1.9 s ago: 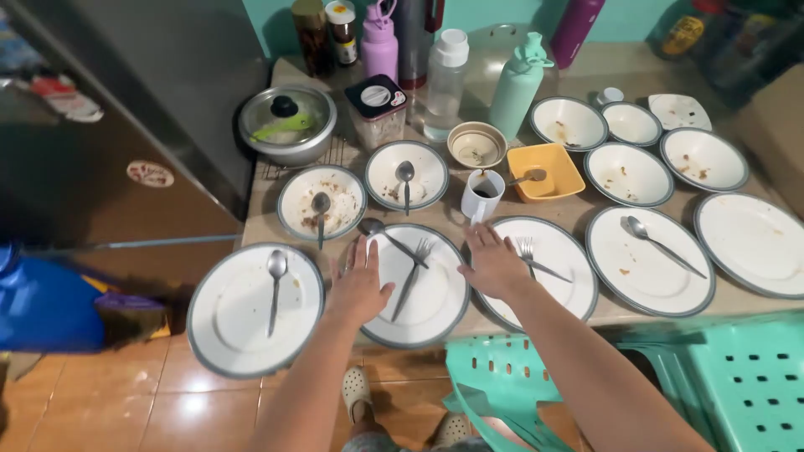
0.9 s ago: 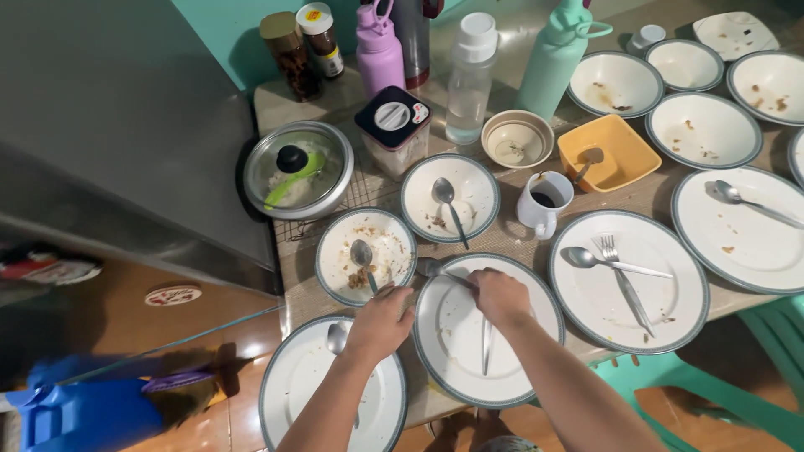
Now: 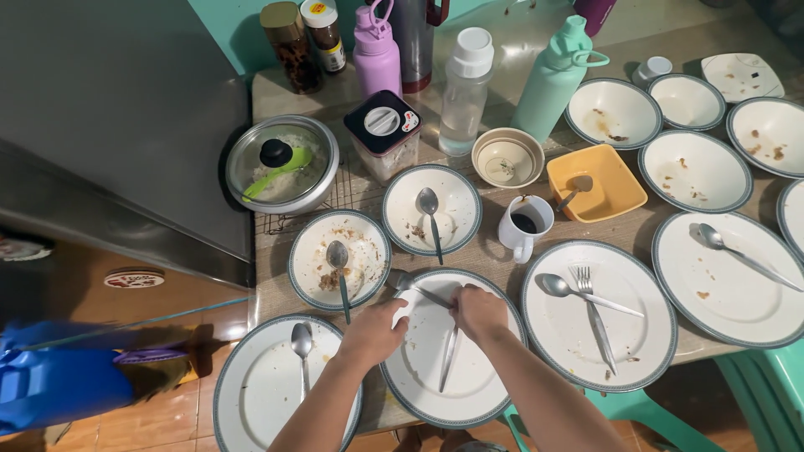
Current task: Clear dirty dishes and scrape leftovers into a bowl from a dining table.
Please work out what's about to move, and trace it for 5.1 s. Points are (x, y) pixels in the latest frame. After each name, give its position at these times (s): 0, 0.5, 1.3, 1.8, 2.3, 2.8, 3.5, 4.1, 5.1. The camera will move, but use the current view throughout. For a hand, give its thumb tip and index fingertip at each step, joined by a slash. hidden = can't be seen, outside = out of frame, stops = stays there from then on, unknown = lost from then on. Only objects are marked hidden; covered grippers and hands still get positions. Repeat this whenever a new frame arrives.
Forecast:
white bowl with grey rim: (431, 210) (431, 210) (431, 210) (431, 199) (422, 217) (318, 272) (273, 297) (273, 286) (245, 276)
metal spoon: (431, 218) (431, 218) (431, 218) (432, 213) (436, 226) (310, 307) (268, 310) (259, 303) (313, 289)
left hand: (406, 320)/(404, 304) (405, 304)/(397, 284) (411, 251)/(415, 251) (422, 239)/(425, 245) (395, 249)/(396, 246) (283, 307)/(293, 304) (242, 317)/(255, 316) (242, 306)/(254, 303) (224, 297)/(230, 295)
right hand: (453, 310)/(455, 307) (449, 256)/(456, 260) (429, 240)/(435, 242) (444, 250)/(448, 237) (485, 241)/(470, 238) (370, 308)/(354, 297) (320, 327)/(315, 312) (309, 320)/(308, 307) (359, 305)/(357, 293)

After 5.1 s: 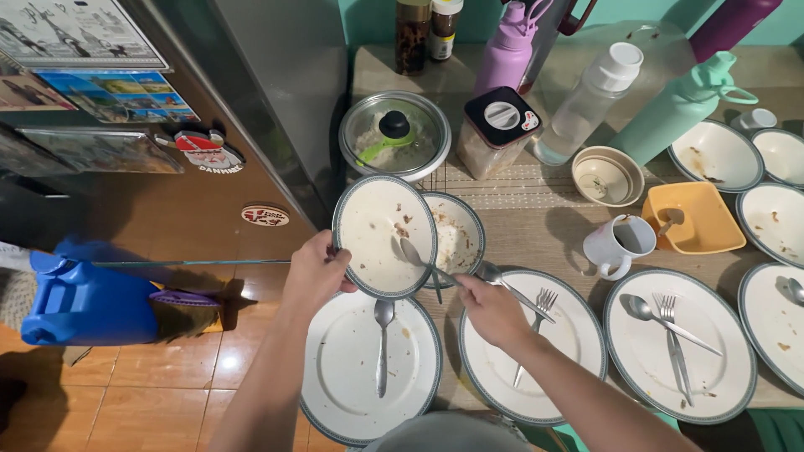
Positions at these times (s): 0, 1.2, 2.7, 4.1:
white bowl with grey rim: (384, 236) (387, 236) (385, 242) (398, 223)
metal spoon: (426, 264) (428, 250) (448, 242) (405, 280)
left hand: (346, 252)/(347, 252) (354, 249)/(352, 251) (353, 249)/(351, 255) (367, 242)/(357, 247)
right hand: (463, 289)/(456, 277) (462, 286)/(455, 271) (478, 276)/(474, 255) (447, 303)/(437, 290)

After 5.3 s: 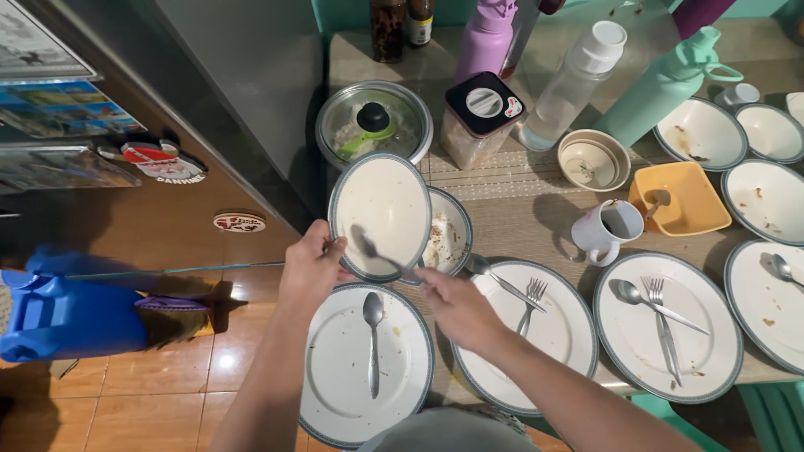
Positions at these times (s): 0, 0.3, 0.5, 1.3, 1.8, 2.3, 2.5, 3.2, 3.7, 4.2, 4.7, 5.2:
white bowl with grey rim: (379, 217) (382, 217) (390, 216) (390, 213) (389, 219) (394, 229) (400, 233) (368, 238) (384, 201) (494, 189) (510, 205) (521, 200)
metal spoon: (381, 256) (404, 243) (373, 249) (370, 250) (416, 225) (428, 222) (415, 236) (433, 234) (465, 258) (514, 294) (571, 241) (566, 221)
left hand: (344, 239)/(339, 246) (341, 240)/(341, 244) (348, 241)/(346, 244) (348, 241)/(345, 245) (345, 239)/(345, 246) (351, 241)/(347, 252) (358, 240)/(353, 251) (334, 243)/(330, 253) (342, 216)/(342, 229) (457, 198)/(455, 202) (477, 220)/(474, 224) (548, 243)/(537, 258)
right hand: (425, 285)/(416, 276) (439, 277)/(427, 268) (406, 288)/(393, 268) (398, 299)/(388, 261) (452, 281)/(447, 238) (459, 271)/(452, 232) (458, 289)/(441, 245) (471, 276)/(459, 240) (470, 272)/(458, 254) (555, 305)/(556, 302) (589, 289)/(578, 281) (584, 276)/(574, 268)

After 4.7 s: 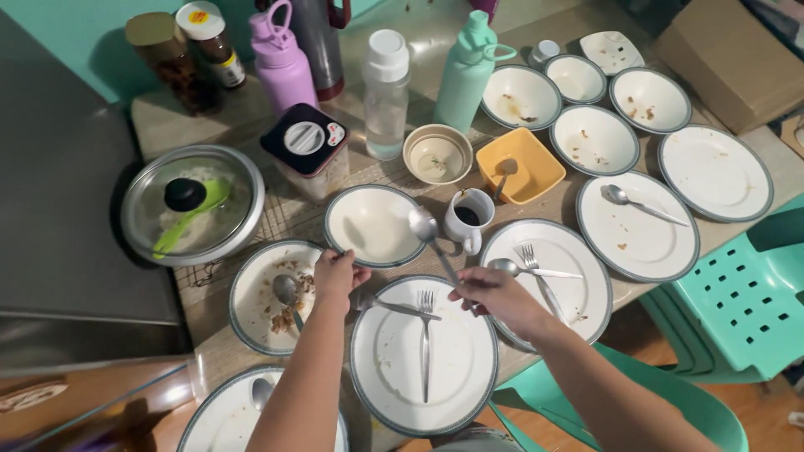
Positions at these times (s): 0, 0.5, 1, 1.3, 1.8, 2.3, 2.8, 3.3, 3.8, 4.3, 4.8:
metal spoon: (435, 245) (421, 230) (588, 169) (632, 150) (650, 138) (692, 134) (604, 153) (327, 255) (266, 326) (269, 325) (292, 287)
white bowl with grey rim: (594, 139) (594, 139) (594, 139) (594, 139) (606, 138) (621, 139) (522, 182) (265, 315) (193, 354) (193, 345) (196, 344)
left hand: (352, 251)/(352, 255) (413, 257)/(412, 272) (541, 173)/(537, 177) (572, 142)/(564, 144) (576, 140)/(549, 139) (571, 141)/(553, 147) (464, 190)/(464, 192) (219, 361)/(209, 325) (167, 403)/(137, 370) (173, 386)/(137, 353) (175, 378)/(142, 344)
right hand: (463, 286)/(455, 280) (452, 277)/(444, 271) (597, 202)/(598, 215) (625, 187)/(635, 198) (620, 173)/(631, 180) (648, 172)/(661, 181) (572, 214)/(608, 221) (348, 301)/(386, 301) (314, 332)/(327, 333) (309, 329)/(323, 332) (326, 296)/(333, 293)

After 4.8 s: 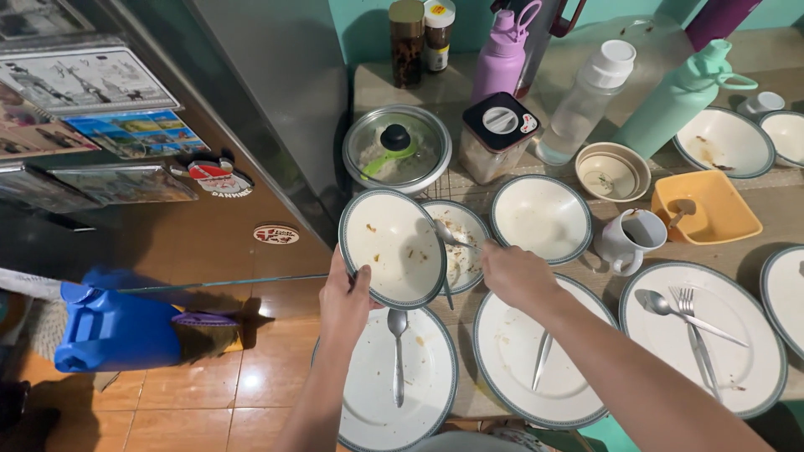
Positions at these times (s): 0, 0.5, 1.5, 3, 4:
metal spoon: (457, 240) (419, 254) (443, 244) (414, 247) (462, 260)
white bowl with grey rim: (392, 249) (400, 238) (405, 241) (420, 248) (408, 249)
left hand: (365, 269)/(348, 235) (371, 259)/(354, 226) (374, 258)/(361, 223) (390, 263)/(379, 228) (382, 262)/(369, 226)
right hand: (487, 257)/(488, 259) (459, 295)/(430, 255) (473, 290)/(457, 249) (442, 302)/(426, 252) (489, 306)/(472, 267)

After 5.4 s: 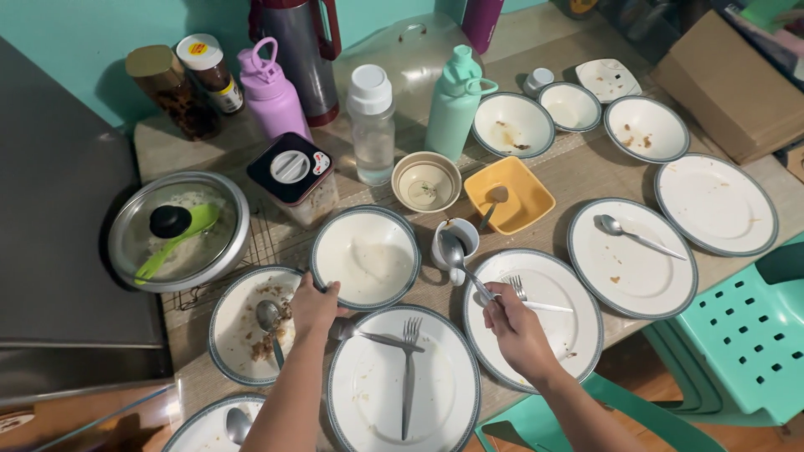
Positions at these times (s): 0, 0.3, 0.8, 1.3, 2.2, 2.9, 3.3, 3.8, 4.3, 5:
metal spoon: (464, 264) (490, 236) (595, 135) (568, 131) (659, 114) (391, 233) (275, 335) (250, 358) (247, 353) (215, 413)
white bowl with grey rim and sauce stain: (513, 126) (513, 126) (513, 126) (513, 126) (563, 122) (310, 292) (213, 356) (200, 367) (189, 379) (193, 382)
left hand: (338, 283)/(315, 273) (342, 276)/(308, 254) (487, 166)/(474, 125) (494, 154)/(484, 123) (505, 136)/(481, 127) (230, 309)/(263, 300) (125, 398)/(175, 362) (112, 412)/(166, 376) (105, 419)/(155, 388) (113, 414)/(159, 382)
right hand: (491, 304)/(484, 295) (516, 278)/(504, 271) (557, 169)/(559, 177) (533, 153)/(537, 160) (598, 155)/(625, 162) (428, 262)/(436, 285) (327, 343)/(310, 328) (303, 368)/(283, 353) (289, 360)/(272, 347) (261, 394)/(246, 391)

